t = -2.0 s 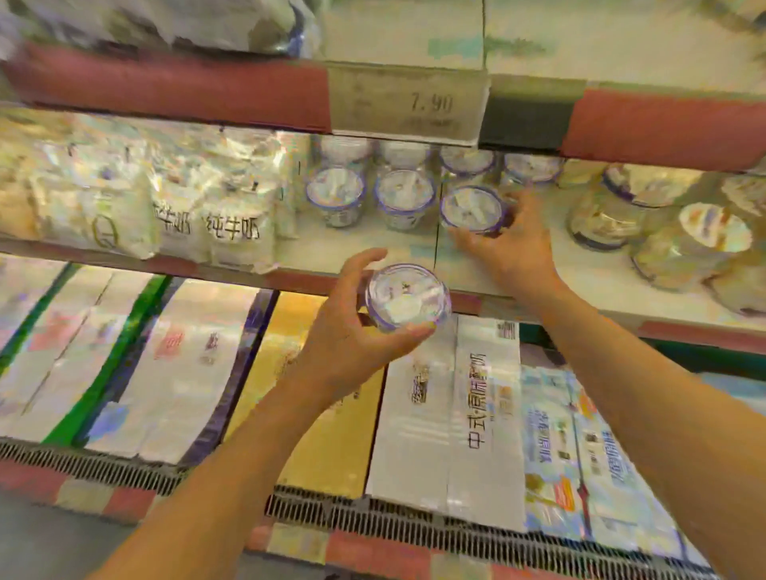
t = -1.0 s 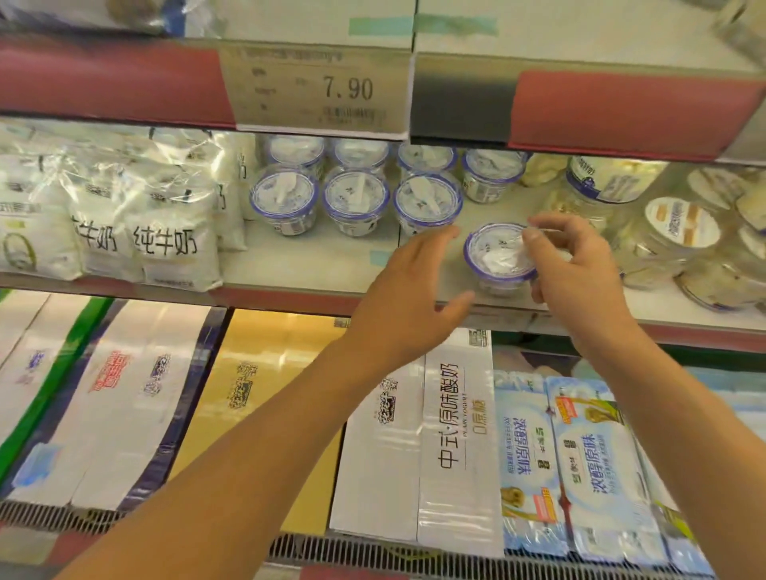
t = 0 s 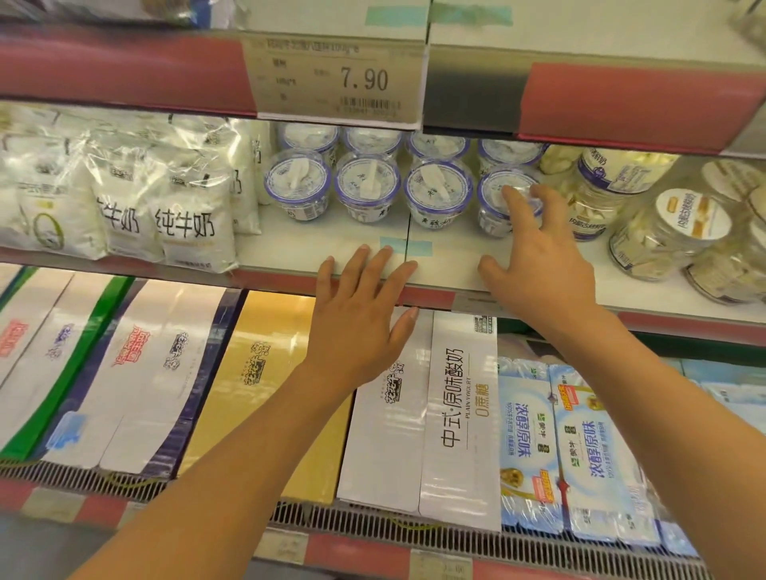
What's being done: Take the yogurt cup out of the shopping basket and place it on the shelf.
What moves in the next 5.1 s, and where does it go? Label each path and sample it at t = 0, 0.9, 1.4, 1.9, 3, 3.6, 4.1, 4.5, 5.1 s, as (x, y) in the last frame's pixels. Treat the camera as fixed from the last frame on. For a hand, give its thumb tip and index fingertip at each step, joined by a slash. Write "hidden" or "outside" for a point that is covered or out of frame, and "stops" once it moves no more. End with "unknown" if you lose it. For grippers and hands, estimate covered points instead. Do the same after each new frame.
left hand: (409, 308)/(403, 265) outside unknown
right hand: (488, 259)/(511, 190) outside unknown

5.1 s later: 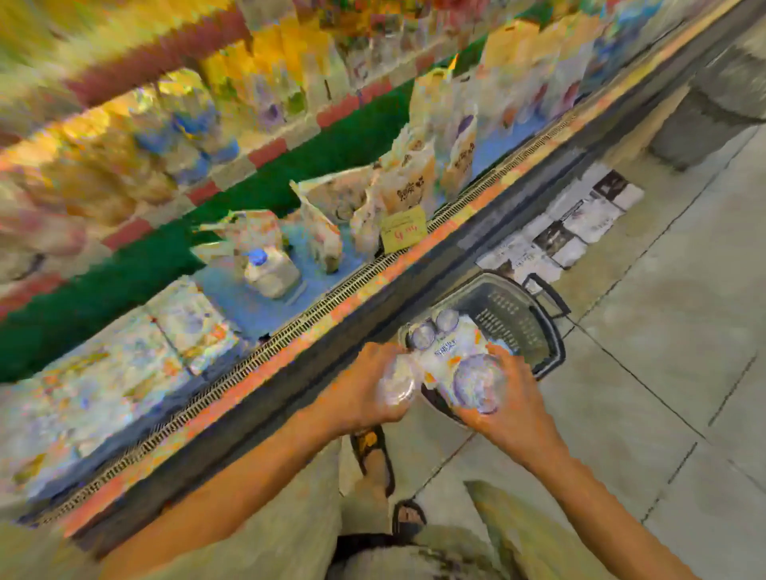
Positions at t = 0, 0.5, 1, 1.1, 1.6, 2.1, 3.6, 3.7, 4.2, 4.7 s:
blue-rimmed yogurt cup: (399, 380) outside outside outside outside outside outside outside outside outside
blue-rimmed yogurt cup: (479, 383) (343, 519) outside outside outside outside outside outside outside outside
left hand: (413, 395)/(405, 362) outside/(208, 539) outside outside outside outside outside outside outside outside
right hand: (453, 410)/(481, 352) outside/(336, 462) outside outside outside outside outside outside outside outside

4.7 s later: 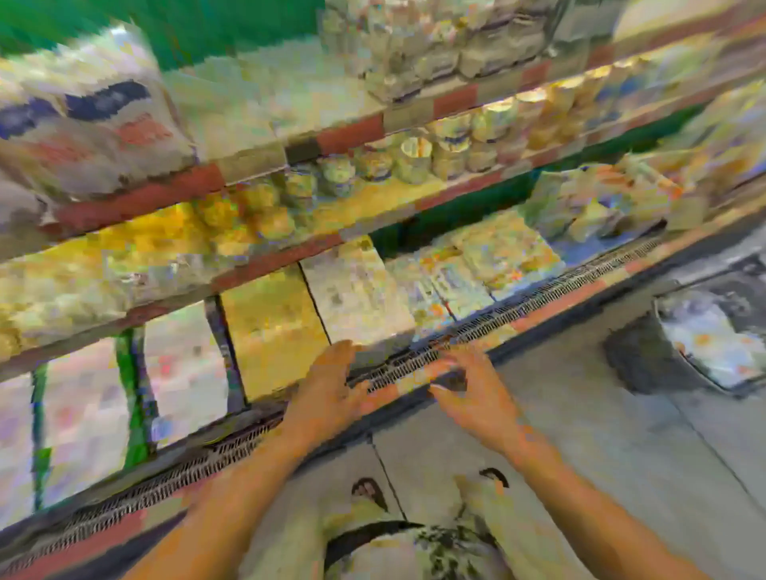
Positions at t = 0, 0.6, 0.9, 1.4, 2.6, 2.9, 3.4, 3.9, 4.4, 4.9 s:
blue-rimmed yogurt cup: hidden (683, 316) (683, 316) (683, 316) (685, 316) (683, 319) (688, 318) (745, 291) (759, 261) (661, 294)
blue-rimmed yogurt cup: hidden (708, 307) (708, 307) (708, 307) (709, 302) (725, 301) (763, 332) outside outside outside
left hand: (375, 380)/(359, 343) (681, 455)/(665, 421) outside outside (699, 321)/(687, 306) (694, 320)/(684, 302) (701, 311)/(695, 306) (761, 279)/(753, 276) outside/(759, 248) (697, 282)/(668, 276)
right hand: (433, 386)/(438, 356) (732, 512)/(743, 476) outside outside (708, 300)/(717, 299) (722, 299)/(730, 298) (761, 332)/(765, 324) outside outside outside

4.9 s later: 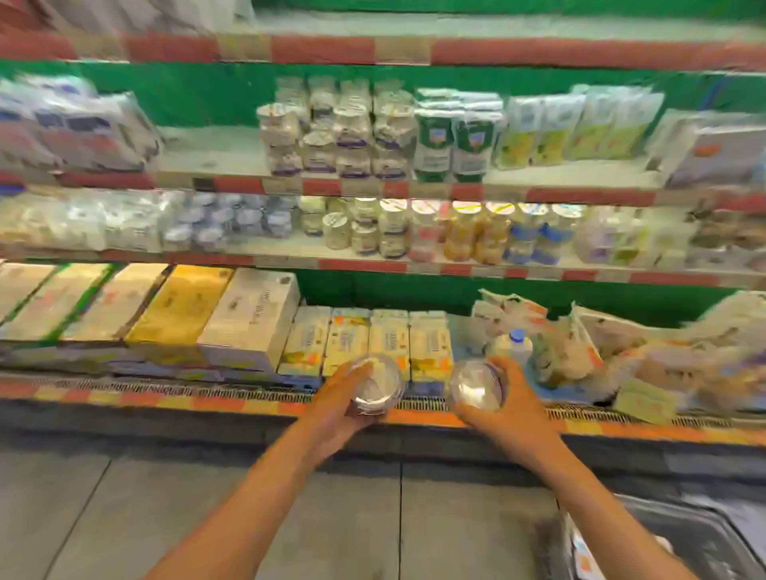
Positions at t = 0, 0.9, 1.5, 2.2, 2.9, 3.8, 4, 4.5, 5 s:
blue-rimmed yogurt cup: (376, 385) (165, 276) (169, 259) (183, 261) (239, 231) (263, 232) stops
blue-rimmed yogurt cup: (475, 387) (249, 251) (231, 227) (229, 231) stops
left hand: (371, 374)/(377, 367) (161, 275)/(157, 281) (160, 250)/(162, 260) (173, 255)/(175, 262) (228, 224)/(232, 235) (229, 258)/(230, 235) (223, 267)/(226, 247) (200, 369)/(219, 349) (295, 505)/(318, 476)
right hand: (451, 409)/(478, 370) (232, 266)/(256, 243) (210, 226)/(238, 226) (216, 237)/(242, 218) (224, 237)/(229, 213) (249, 242)/(264, 223) (257, 248)/(272, 233) (246, 367)/(266, 351) (337, 575)/(356, 540)

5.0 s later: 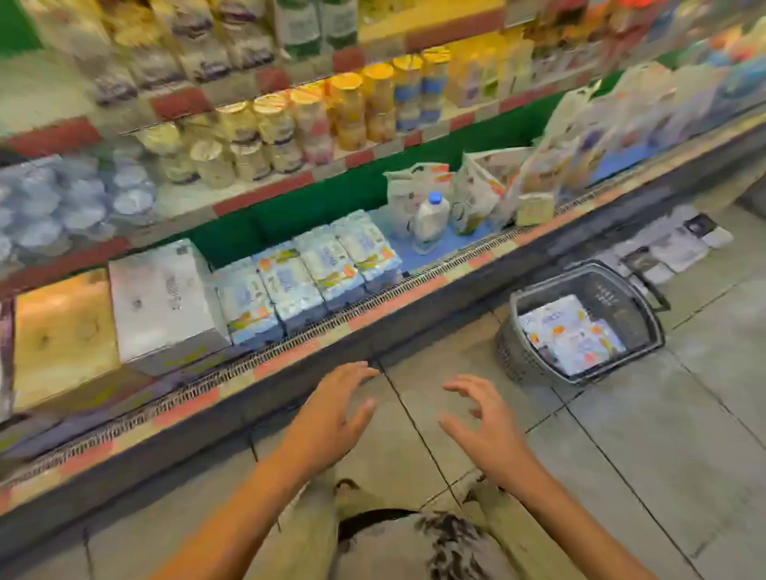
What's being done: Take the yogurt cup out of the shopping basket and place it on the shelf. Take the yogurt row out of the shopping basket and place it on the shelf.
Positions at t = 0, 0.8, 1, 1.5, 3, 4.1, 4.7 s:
yellow peach yogurt multipack: (554, 322) (554, 322) (554, 322) (554, 322) (558, 320) (509, 321) (507, 323)
yellow peach yogurt multipack: hidden hidden hidden hidden (577, 290) (551, 318) (551, 317)
left hand: (375, 400)/(375, 372) (645, 375)/(634, 356) (648, 331)/(643, 316) (610, 281)/(603, 273) (561, 326)/(544, 310) (526, 318)/(504, 317) (519, 321)/(501, 316)
right hand: (440, 421)/(439, 390) (704, 392)/(707, 374) (706, 359)/(712, 343) (672, 291)/(672, 279) (580, 301)/(580, 295) (556, 326)/(543, 312) (561, 327)/(542, 312)

